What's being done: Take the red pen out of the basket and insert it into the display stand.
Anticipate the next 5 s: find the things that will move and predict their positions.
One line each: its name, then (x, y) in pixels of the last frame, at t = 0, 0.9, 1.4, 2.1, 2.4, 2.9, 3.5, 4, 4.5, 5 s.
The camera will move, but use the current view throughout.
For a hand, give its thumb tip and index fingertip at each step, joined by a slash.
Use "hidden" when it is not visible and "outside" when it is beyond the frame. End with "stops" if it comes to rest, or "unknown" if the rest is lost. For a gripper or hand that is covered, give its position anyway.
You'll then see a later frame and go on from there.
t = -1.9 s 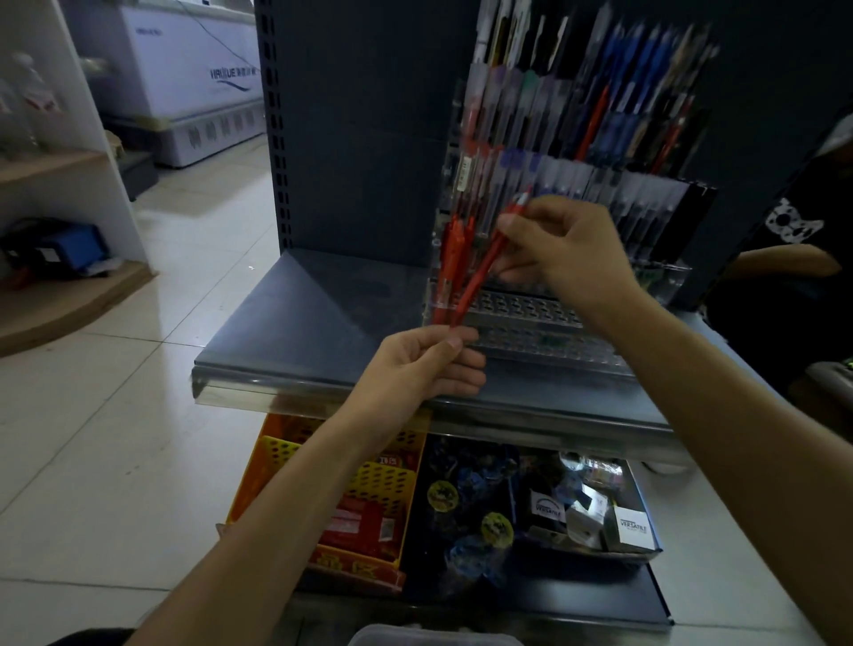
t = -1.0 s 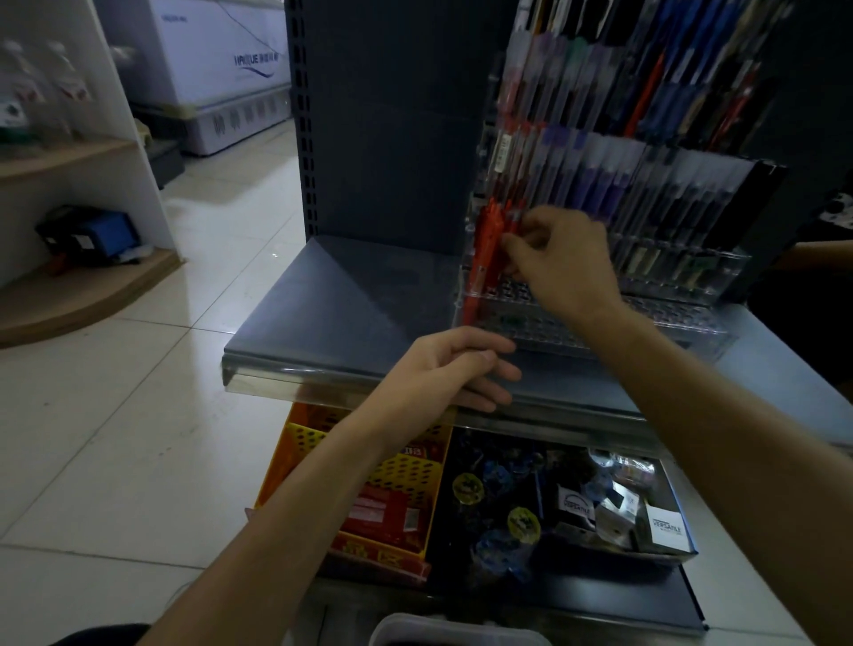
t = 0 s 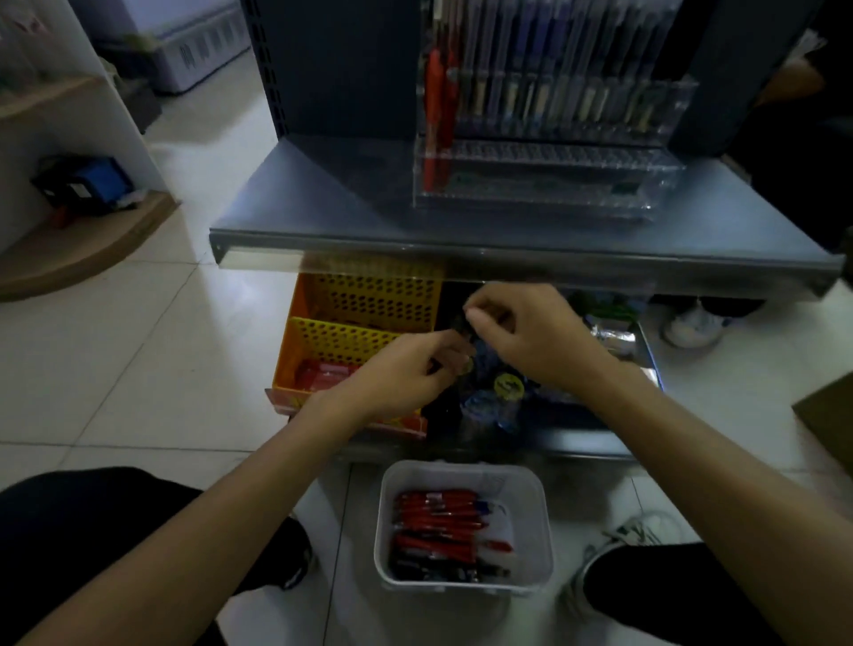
bunch of red pens: (437, 525) (437, 525) (437, 525) (457, 518) (459, 511) (456, 514) (457, 522) (458, 517) (457, 508) (461, 514)
left hand: (456, 366)/(474, 350) (441, 547)/(455, 491) (451, 544)/(446, 487) (438, 525)/(449, 508) (439, 526)/(452, 503) (444, 519)/(453, 504) (446, 555)/(453, 525) (440, 533)/(454, 510) (442, 522)/(446, 489) (455, 530)/(449, 519)
right hand: (468, 311)/(462, 312) (482, 539)/(479, 485) (485, 539)/(480, 495) (479, 521)/(481, 480) (487, 520)/(486, 476) (488, 520)/(490, 483) (488, 520)/(489, 490) stops

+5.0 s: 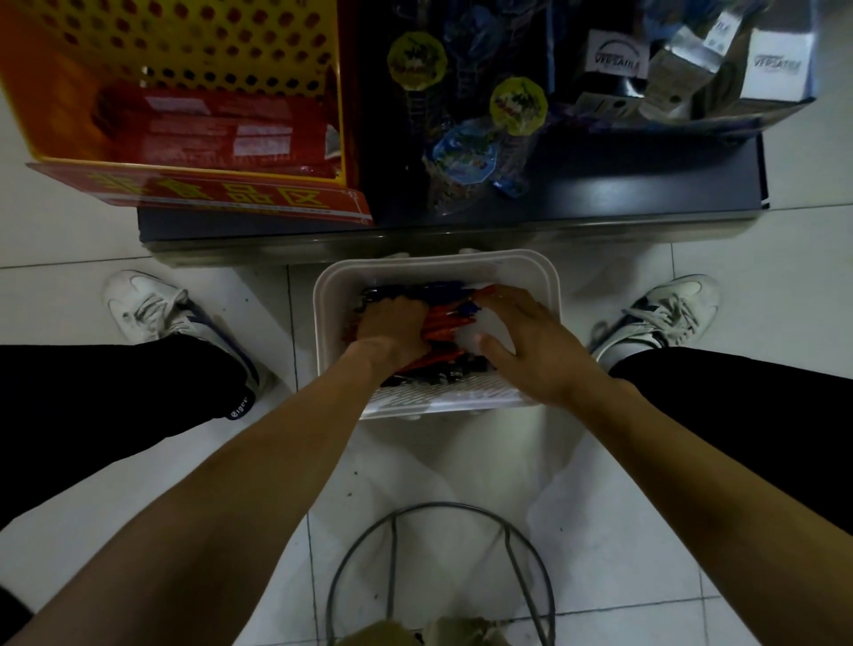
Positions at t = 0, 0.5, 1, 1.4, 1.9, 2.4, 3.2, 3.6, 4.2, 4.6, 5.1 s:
bunch of red pens: (440, 322) (414, 321) (401, 318) (372, 310) (114, 234) hidden hidden hidden hidden hidden hidden
red pen: hidden (479, 278) (497, 212) (505, 138) hidden hidden hidden hidden hidden hidden hidden
left hand: (434, 335)/(425, 321) (422, 349)/(414, 335) (446, 338)/(434, 326) (425, 318)/(426, 309) (271, 253)/(292, 196) unknown
right hand: (475, 334)/(476, 293) (500, 298)/(493, 282) (489, 193)/(489, 219) (477, 138)/(483, 153) unknown

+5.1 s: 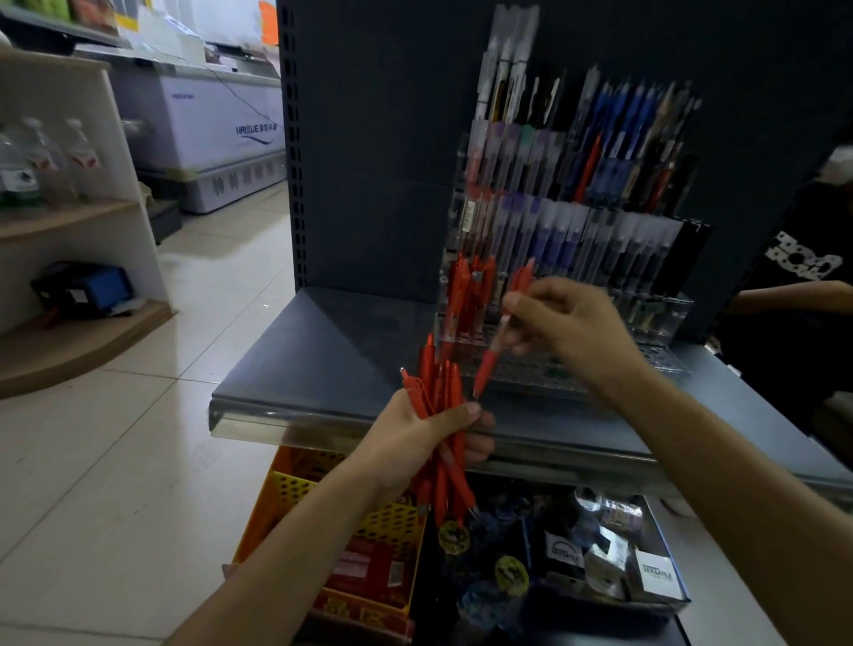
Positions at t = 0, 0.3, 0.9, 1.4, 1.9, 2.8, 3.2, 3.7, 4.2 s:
bunch of red pens: (439, 433) (440, 424) (442, 420) (449, 419) (445, 421) (433, 407) (431, 402) (412, 403) (428, 407)
red pen: (503, 328) (503, 284) (477, 296) (485, 295) (485, 295) (485, 295) (485, 295) hidden hidden
red pen: hidden hidden hidden (469, 419) (480, 393) (496, 344) (513, 273) (484, 296) (489, 297)
left hand: (479, 407)/(486, 403) (478, 401)/(483, 412) (475, 388)/(472, 402) (479, 393)/(489, 389) (483, 393)/(493, 384) (462, 362)/(474, 358) (460, 358)/(465, 367) (457, 343)/(452, 364) (475, 358)/(459, 375)
right hand: (506, 301)/(505, 309) (512, 256)/(516, 264) (467, 294)/(480, 305) (455, 367)/(465, 384) (483, 341)/(484, 354) (529, 327)/(529, 317) (511, 293)/(508, 295) (475, 320)/(482, 334) (493, 319)/(493, 342)

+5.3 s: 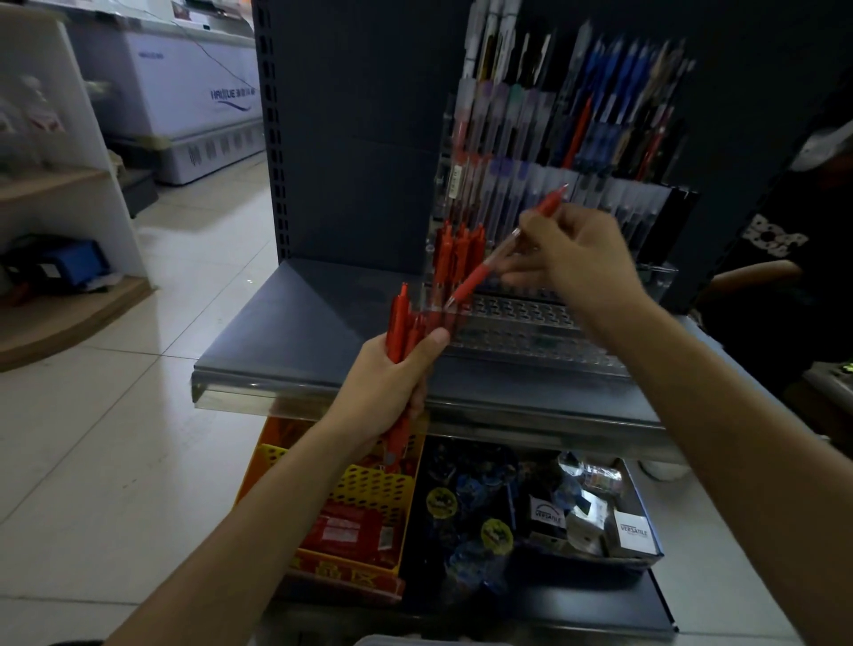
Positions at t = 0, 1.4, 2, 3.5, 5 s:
bunch of red pens: (401, 366) (411, 360) (432, 378) (426, 349) (438, 374)
red pen: (505, 248) (475, 274) (482, 268) hidden hidden
red pen: hidden hidden (451, 372) (500, 261) (490, 265)
left hand: (448, 331)/(426, 363) (433, 319)/(443, 314) (461, 347)/(473, 371) (450, 337)/(438, 352) (472, 358)/(484, 343)
right hand: (522, 217)/(516, 232) (461, 283)/(474, 298) (463, 331)/(450, 329) (488, 270)/(493, 281) (476, 325)/(473, 321)

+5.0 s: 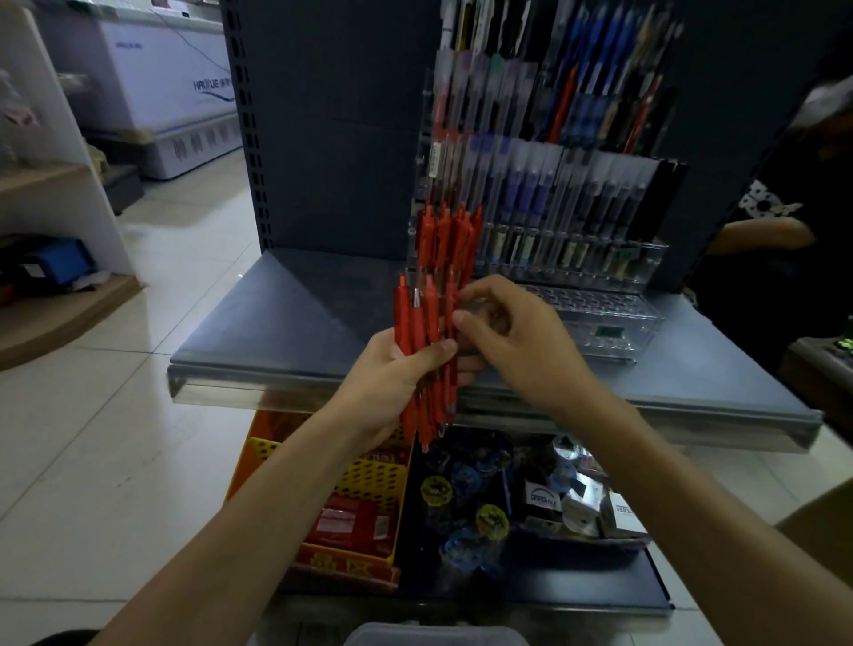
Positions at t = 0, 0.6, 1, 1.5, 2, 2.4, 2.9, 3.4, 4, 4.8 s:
bunch of red pens: (421, 360) (405, 357) (415, 353) (402, 325) (400, 332) (413, 337) (424, 342) (419, 349) (387, 325) (415, 341)
red pen: (450, 344) (460, 342) (466, 346) (532, 234) (462, 256) (461, 254) hidden hidden hidden hidden
red pen: hidden hidden hidden hidden hidden (435, 307) (460, 315) (473, 322) (497, 238) (479, 251)
red pen: hidden hidden hidden hidden hidden hidden (430, 338) (435, 341) (397, 318) (433, 319)
red pen: hidden hidden hidden hidden hidden hidden (401, 332) (406, 344) (380, 325) (407, 341)
left hand: (455, 342)/(468, 327) (439, 334)/(464, 317) (451, 335)/(474, 318) (429, 296)/(449, 299) (422, 320)/(439, 301) (436, 314)/(446, 290) (459, 326)/(469, 310) (458, 333)/(474, 317) (413, 299)/(434, 304) (436, 316)/(448, 297)
right hand: (458, 308)/(455, 303) (465, 331)/(450, 293) (470, 329)/(468, 306) (509, 245)/(503, 259) (459, 273)/(471, 285) (468, 270)/(470, 281) (476, 303)/(483, 286) (469, 304)/(460, 308) (504, 227)/(503, 233) (468, 312)/(459, 301)

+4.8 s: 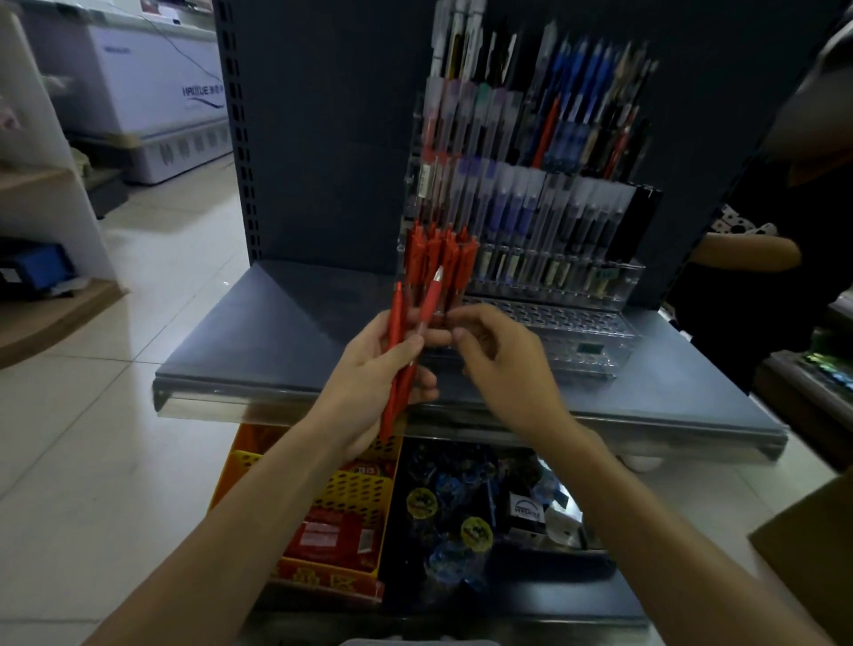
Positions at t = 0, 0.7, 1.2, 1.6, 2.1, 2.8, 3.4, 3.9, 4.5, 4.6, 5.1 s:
red pen: (420, 336) (469, 356) (549, 257) (503, 235) (471, 266) (467, 268) (470, 268) stops
red pen: (395, 357) (419, 370) (416, 367) (411, 359) (411, 360) (406, 353) (401, 355) (417, 349) (474, 322) (498, 293) (484, 258)
left hand: (423, 333)/(435, 314) (457, 347)/(467, 331) (451, 340)/(462, 325) (445, 334)/(456, 324) (444, 338)/(457, 330) (420, 331)/(443, 345) (416, 327)/(438, 345) (411, 341)/(421, 329) (447, 352)/(450, 350) (439, 353)/(450, 353) (441, 358)/(461, 361)
right hand: (454, 329)/(446, 318) (473, 345)/(466, 318) (519, 266)/(517, 281) (481, 250)/(487, 263) (460, 288)/(469, 294) (467, 281)/(468, 280) (463, 292)/(474, 304) (476, 293)/(472, 303) (477, 308)/(473, 324) (506, 276)/(497, 293) (482, 249)/(484, 262)

